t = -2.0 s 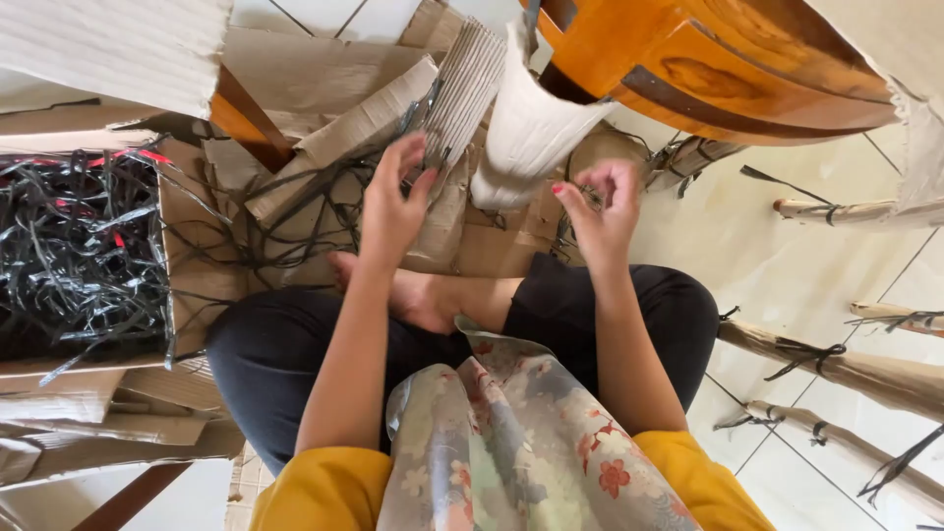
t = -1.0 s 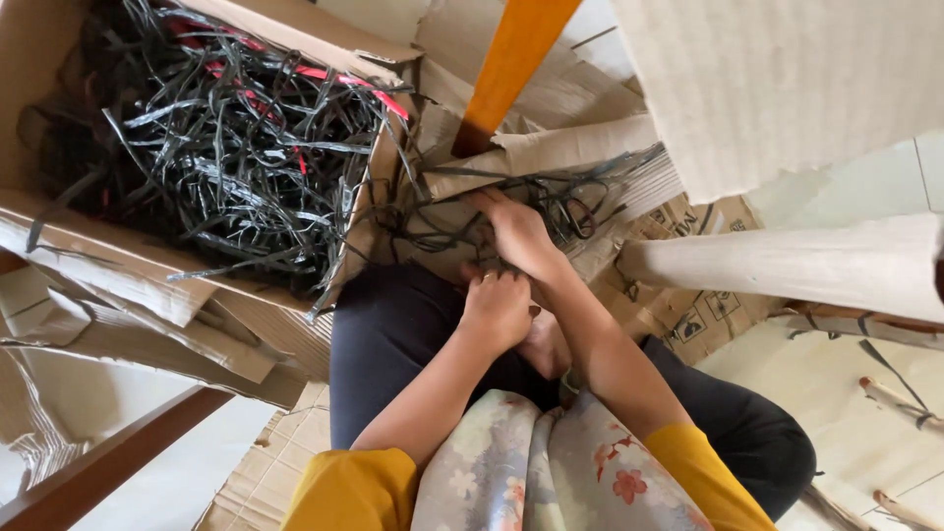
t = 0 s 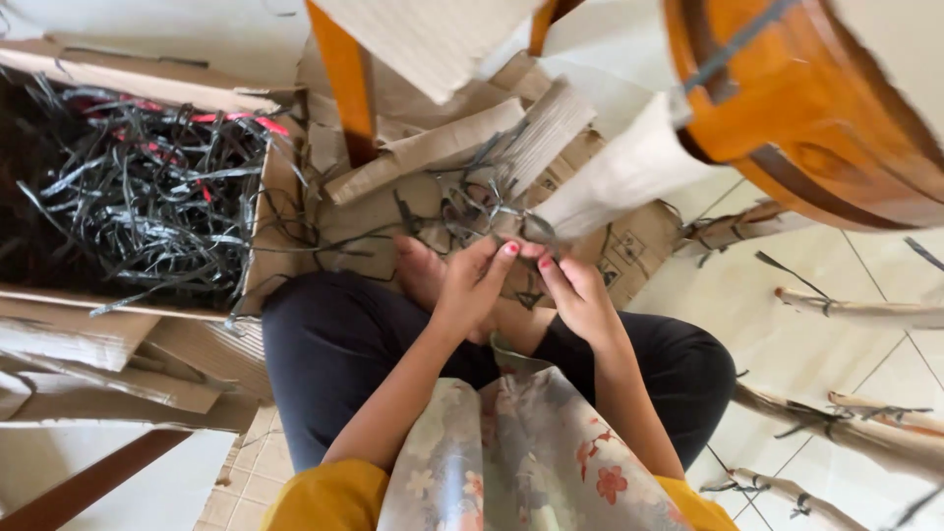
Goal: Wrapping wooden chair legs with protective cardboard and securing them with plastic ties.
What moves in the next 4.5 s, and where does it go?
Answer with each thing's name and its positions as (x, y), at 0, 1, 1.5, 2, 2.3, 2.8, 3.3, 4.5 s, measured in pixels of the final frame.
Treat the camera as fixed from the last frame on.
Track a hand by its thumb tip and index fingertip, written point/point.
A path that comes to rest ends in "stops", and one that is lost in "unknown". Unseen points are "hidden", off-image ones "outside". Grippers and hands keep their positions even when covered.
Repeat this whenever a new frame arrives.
black plastic tie strip: (524, 236) (681, 276) (492, 243) (441, 261) (425, 250) (428, 248) (446, 204) (567, 215)
black-handled scissors: (475, 201) (475, 201) (475, 201) (475, 201) (451, 195) (429, 231) (435, 224) (435, 224)
left hand: (512, 245)/(526, 249) (650, 279)/(648, 298) (464, 219)/(455, 239) (402, 248)/(398, 265) (403, 251)/(405, 260) (391, 234)/(403, 242) (384, 212)/(373, 205) (547, 193)/(553, 214)
right hand: (537, 257)/(539, 283) (697, 318)/(736, 271) (512, 253)/(511, 252) (472, 231)/(475, 243) (447, 227)/(470, 192) (461, 227)/(467, 219) (491, 188)/(479, 177) (589, 250)/(591, 210)

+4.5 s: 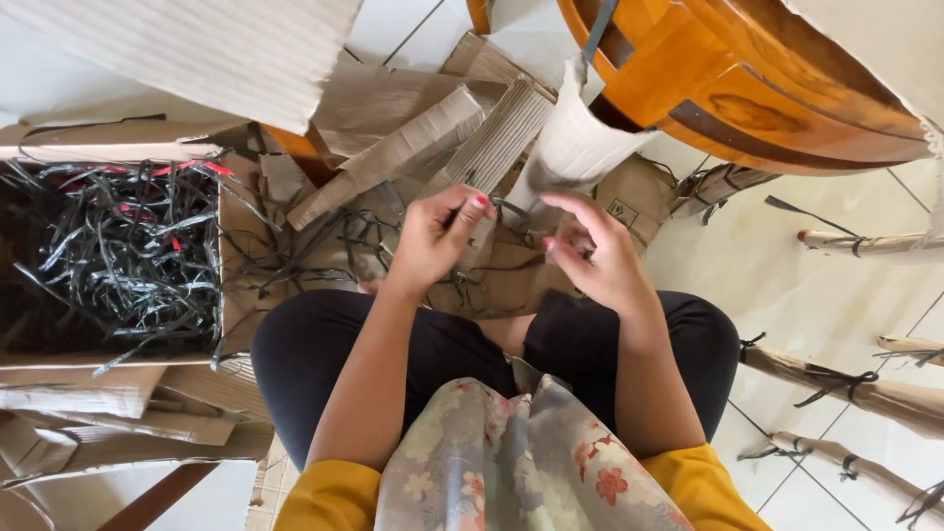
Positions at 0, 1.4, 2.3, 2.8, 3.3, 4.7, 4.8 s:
black plastic tie strip: (513, 209) (642, 165) (560, 137) (550, 83) (562, 128) (624, 183) (620, 190)
pale cardboard sleeve: (572, 148) (589, 146) (591, 141) (590, 141) (607, 128) (610, 119) (610, 119)
left hand: (482, 193)/(495, 212) (594, 159)/(566, 106) (569, 150)/(590, 91) (559, 98)/(574, 55) (584, 148)/(592, 144) (628, 160)/(631, 163) (624, 161)/(627, 167)
right hand: (549, 240)/(542, 199) (641, 169)/(646, 153) (581, 165)/(628, 120) (589, 154)/(618, 99) (585, 141)/(645, 142) (641, 176)/(635, 174) (633, 173)/(632, 167)

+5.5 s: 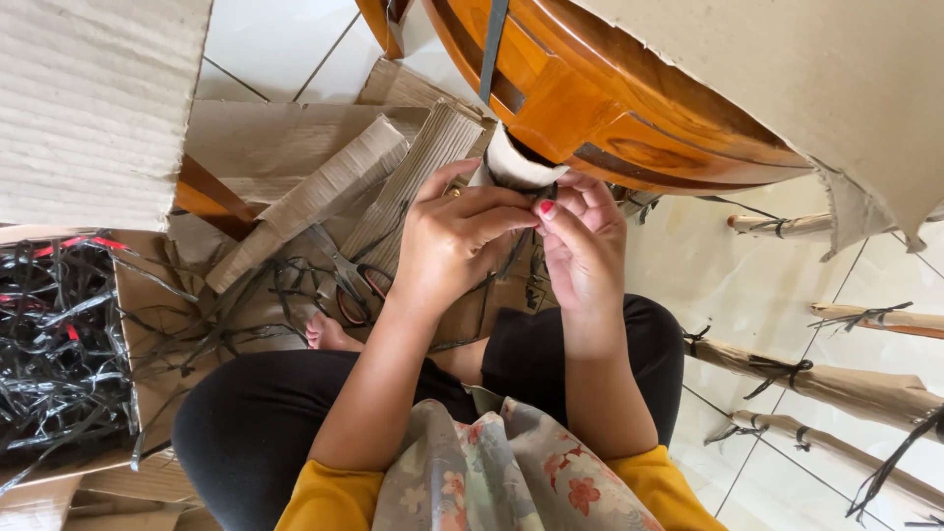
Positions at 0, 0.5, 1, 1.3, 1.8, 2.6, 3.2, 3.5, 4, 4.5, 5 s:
black plastic tie strip: (537, 204) (541, 193) (541, 215) (523, 205) (514, 183) (528, 203) (554, 196) (539, 219) (525, 200) (520, 192) (514, 189)
left hand: (518, 210)/(532, 221) (535, 222)/(532, 241) (507, 202)/(493, 209) (472, 171)/(466, 180) (457, 164)/(445, 173) (533, 205)/(535, 207) (539, 198)/(528, 190) (532, 197)/(532, 193) (531, 196)/(529, 194) (516, 206)/(506, 176) (513, 211)/(473, 133)
right hand: (550, 209)/(558, 183) (546, 213)/(560, 190) (558, 224)/(560, 229) (563, 228)/(540, 247) (568, 175)/(554, 184) (567, 177)/(552, 188) (575, 230)/(552, 245) (528, 218)/(538, 211) (546, 197)/(541, 205) (541, 197)/(527, 199) (540, 197)/(533, 201)

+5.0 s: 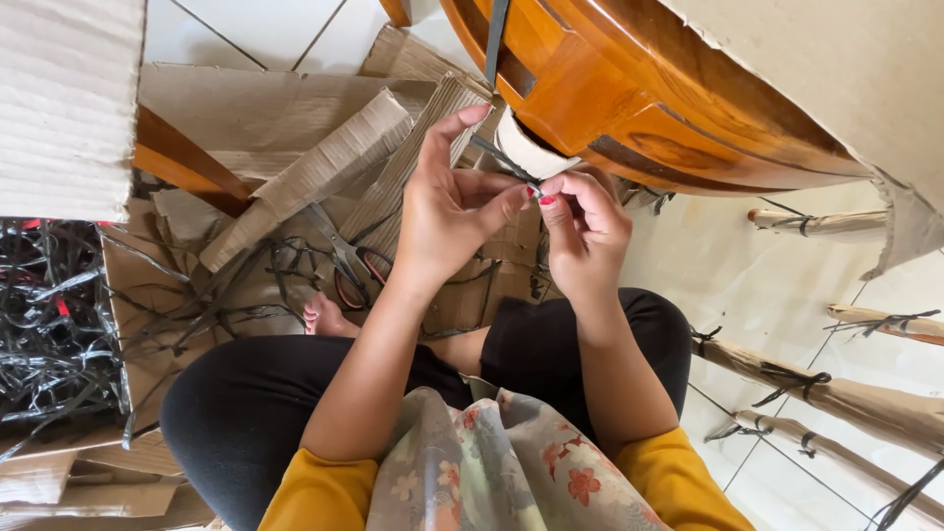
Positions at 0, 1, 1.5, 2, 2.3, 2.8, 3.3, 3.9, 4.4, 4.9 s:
thin black plastic tie strip: hidden hidden hidden hidden hidden hidden (374, 221) (529, 217) (581, 179) (452, 160)
left hand: (521, 200)/(481, 112) (517, 198)/(481, 142) (517, 216)/(474, 190) (504, 197)/(470, 202) (497, 177)/(472, 197) (369, 317)/(366, 297) (459, 348)/(452, 338) (448, 310)/(434, 287) (442, 222)/(433, 179) (448, 175)/(442, 129)
right hand: (551, 186)/(544, 191) (540, 197)/(532, 202) (547, 196)/(544, 205) (591, 189)/(586, 205) (588, 175)/(583, 187) (436, 267)/(443, 261) (388, 214)/(388, 212) (568, 244)/(571, 240) (581, 190)/(578, 180) (539, 174)/(541, 183)

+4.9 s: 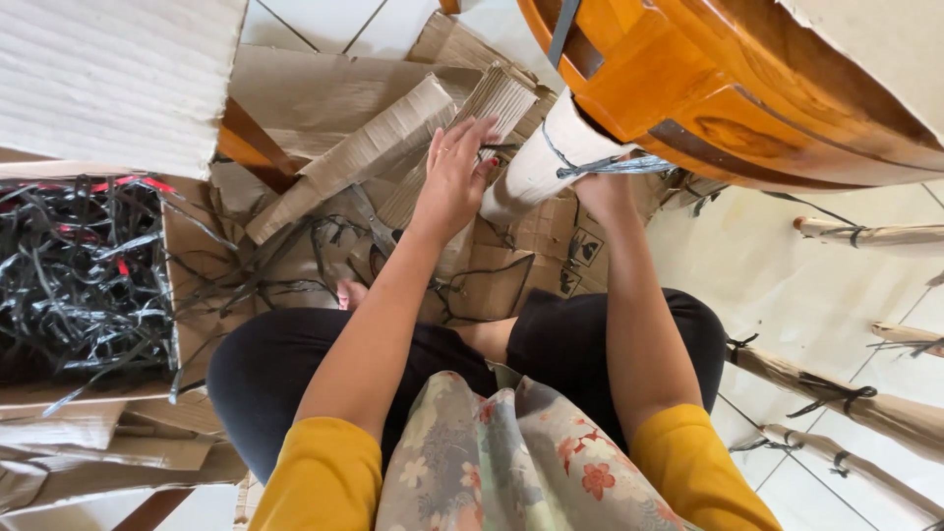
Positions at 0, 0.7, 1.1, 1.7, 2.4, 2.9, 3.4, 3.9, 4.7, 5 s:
thin black plastic tie strip: (499, 149) (524, 206) (543, 202) (529, 204) (525, 195) (519, 198) (528, 199) (530, 193) (552, 201) (548, 204)
left hand: (495, 163)/(493, 117) (517, 226)/(508, 223) (522, 203)/(531, 205) (531, 211)/(541, 217) (521, 195)/(531, 191) (496, 185)/(496, 181) (510, 205)/(524, 210) (507, 213)/(517, 217) (542, 211)/(552, 206) (537, 204)/(551, 208)
right hand: (584, 167)/(585, 176) (548, 208)/(550, 211) (554, 222)/(549, 229) (528, 223)/(535, 217) (538, 205)/(522, 210) (539, 209)/(536, 213) (551, 201)/(542, 205) (569, 181)/(571, 189) (560, 210)/(572, 212) (549, 216)/(569, 217)

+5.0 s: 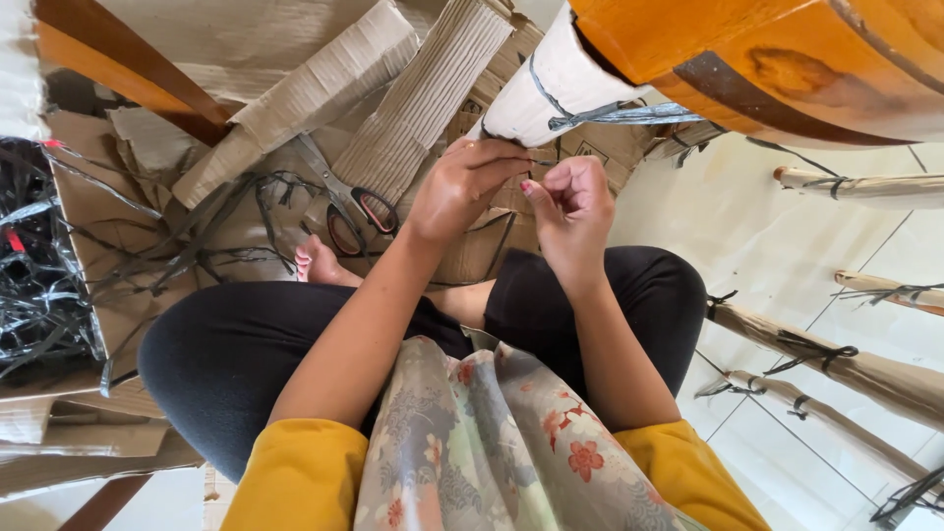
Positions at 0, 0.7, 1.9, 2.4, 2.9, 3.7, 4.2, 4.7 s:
thin black plastic tie strip: (528, 165) (522, 151) (515, 148) (514, 151) (516, 153) (513, 150) stops
left hand: (517, 166)/(532, 170) (515, 161)/(525, 164) (504, 182)/(494, 161) (512, 166)/(479, 116) (508, 169)/(482, 117) (493, 163)/(467, 126) (445, 306)/(429, 267) (445, 305)/(426, 278)
right hand: (529, 179)/(552, 181) (533, 165)/(530, 159) (527, 158)/(526, 156) (526, 161)/(522, 158) (522, 160)/(523, 158) (541, 141)/(541, 149) (494, 244)/(497, 236) (402, 240)/(401, 234)

